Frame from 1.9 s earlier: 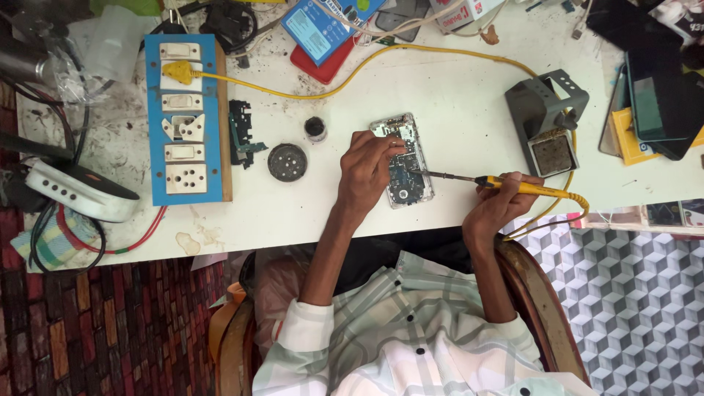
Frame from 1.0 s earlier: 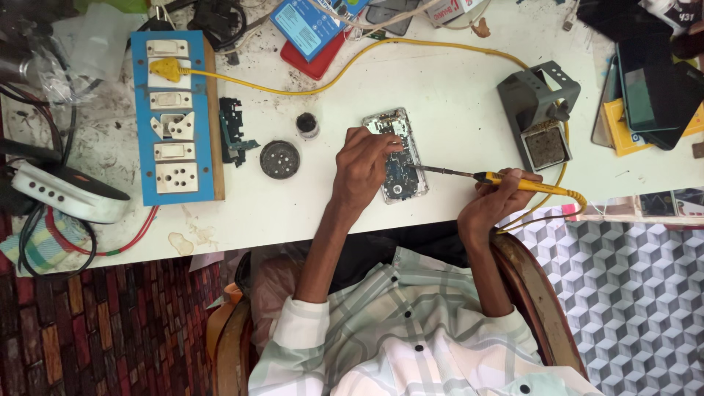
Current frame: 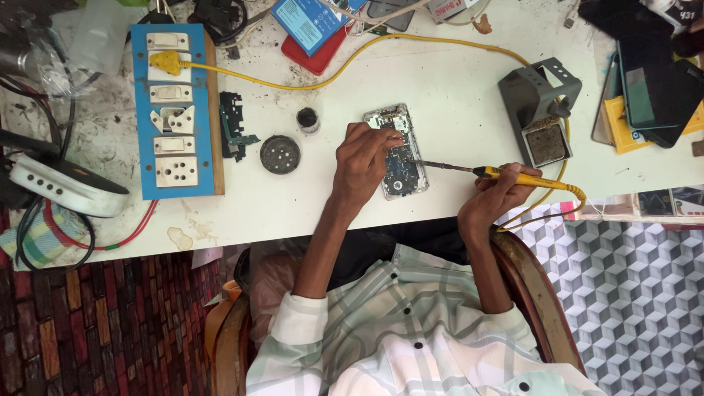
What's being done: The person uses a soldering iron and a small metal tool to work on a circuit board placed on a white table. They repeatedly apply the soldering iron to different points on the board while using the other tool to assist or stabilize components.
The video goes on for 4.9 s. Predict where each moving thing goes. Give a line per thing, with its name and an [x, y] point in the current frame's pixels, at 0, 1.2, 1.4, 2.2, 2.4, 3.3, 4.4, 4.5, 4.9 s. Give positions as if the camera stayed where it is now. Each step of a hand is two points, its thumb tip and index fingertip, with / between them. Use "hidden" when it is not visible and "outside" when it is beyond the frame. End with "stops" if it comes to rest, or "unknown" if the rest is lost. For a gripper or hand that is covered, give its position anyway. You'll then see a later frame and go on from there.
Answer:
small thin metal tool: [393, 157] [396, 151] [396, 151] [391, 148] stops
right hand: [519, 165]/[512, 168] [516, 165]/[509, 166] [513, 165]/[505, 168] [515, 158]/[510, 163] [513, 156]/[510, 163] [500, 154]/[502, 163] [497, 161]/[498, 165] stops

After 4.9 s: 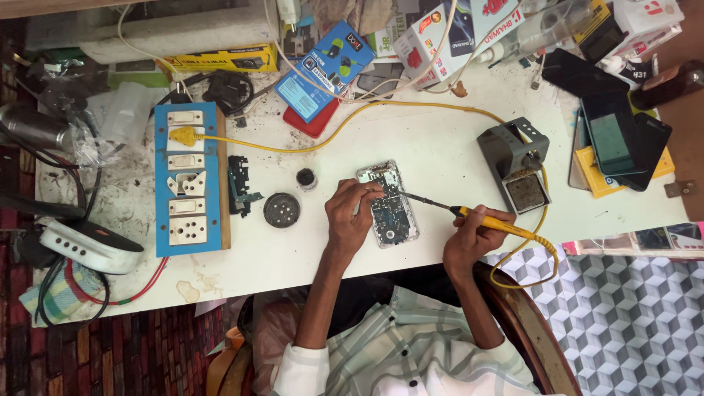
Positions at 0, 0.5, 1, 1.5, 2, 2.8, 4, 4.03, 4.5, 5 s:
yellow soldering iron: [469, 213] [466, 213] [467, 213] [465, 210] [468, 210] [462, 208] [462, 200] stops
right hand: [481, 207]/[482, 210] [477, 208]/[480, 211] [480, 207]/[481, 211] [476, 204]/[477, 209] [479, 204]/[481, 207] [472, 200]/[476, 205] [472, 192]/[474, 197] stops

